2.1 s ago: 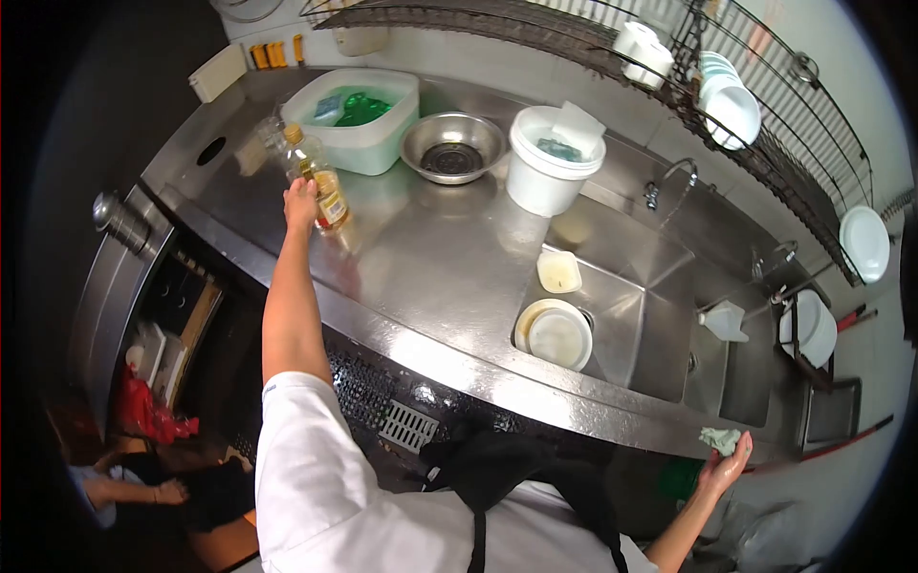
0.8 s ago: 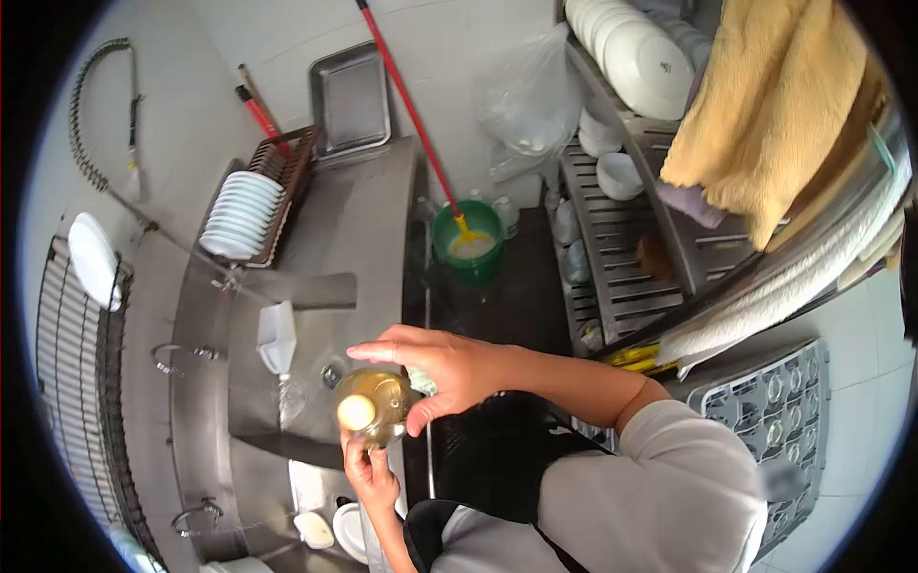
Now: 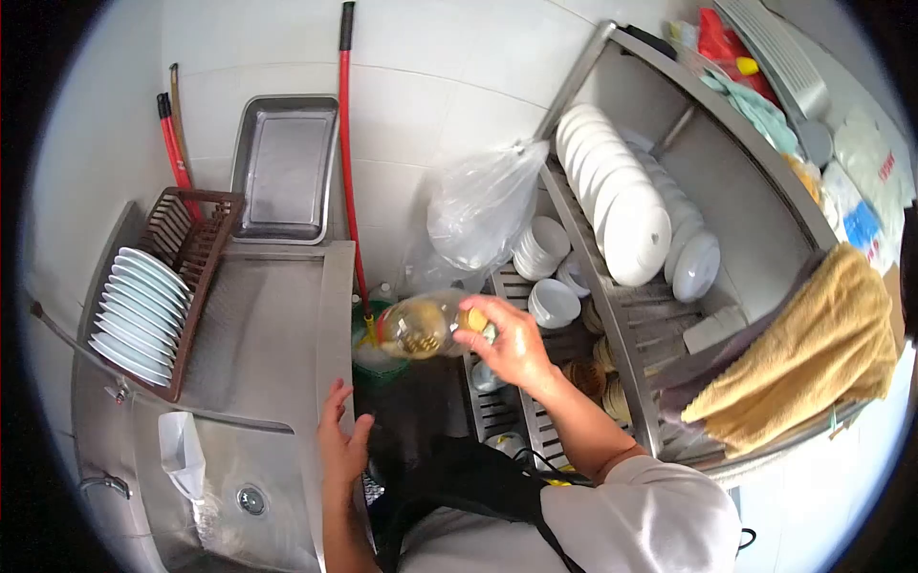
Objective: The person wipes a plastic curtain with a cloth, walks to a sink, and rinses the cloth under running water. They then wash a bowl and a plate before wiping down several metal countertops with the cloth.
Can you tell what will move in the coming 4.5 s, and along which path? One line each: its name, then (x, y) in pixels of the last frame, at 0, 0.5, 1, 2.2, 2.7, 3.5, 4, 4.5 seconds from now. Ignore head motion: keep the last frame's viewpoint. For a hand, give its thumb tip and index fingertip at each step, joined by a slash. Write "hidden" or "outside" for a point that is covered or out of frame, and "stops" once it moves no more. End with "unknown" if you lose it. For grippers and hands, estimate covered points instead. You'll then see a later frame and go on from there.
clear plastic oil bottle with yellow cap: (427, 325) (512, 140) (507, 187) (465, 254) (465, 254) hidden hidden hidden
light green cloth: (489, 332) hidden hidden (374, 344) (350, 347) (313, 330) (316, 370) (258, 356)
left hand: (365, 417)/(350, 393) (287, 477)/(279, 473) (309, 446)/(301, 443) (365, 354)/(357, 346) (332, 381)/(327, 377) (307, 537)/(303, 531) (408, 534)/(417, 528) (459, 536)/(470, 528)
right hand: (462, 335)/(468, 305) (521, 143)/(532, 127) (513, 167)/(520, 158) (378, 331)/(368, 316) (372, 313)/(357, 307) (315, 324)/(310, 324) (336, 392)/(298, 378) (272, 385)/(245, 373)

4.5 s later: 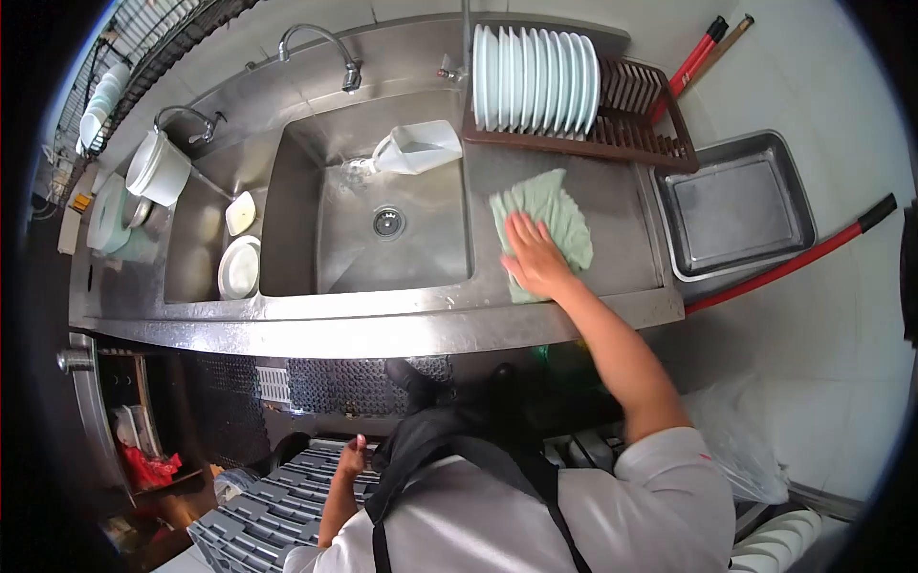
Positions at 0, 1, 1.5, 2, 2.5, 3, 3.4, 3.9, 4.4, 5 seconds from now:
light green cloth: (542, 232) (353, 340) (193, 341) (139, 332) (111, 327) (94, 328) (86, 325) (85, 320) (88, 317) (107, 449)
left hand: (358, 431)/(367, 441) (352, 447)/(368, 451) (284, 434)/(296, 438) (226, 423)/(236, 427) (202, 455)/(207, 457) (136, 434)/(138, 434) (162, 444)/(166, 447) (124, 427)/(127, 429) (144, 461)/(147, 462) (163, 479)/(164, 479)
right hand: (514, 252)/(521, 218) (372, 375)/(338, 374) (204, 360)/(190, 361) (140, 347)/(133, 347) (112, 338)/(108, 339) (96, 334)/(93, 333) (87, 330)/(84, 326) (84, 323)/(83, 318) (85, 318)/(89, 313) (111, 456)/(110, 458)

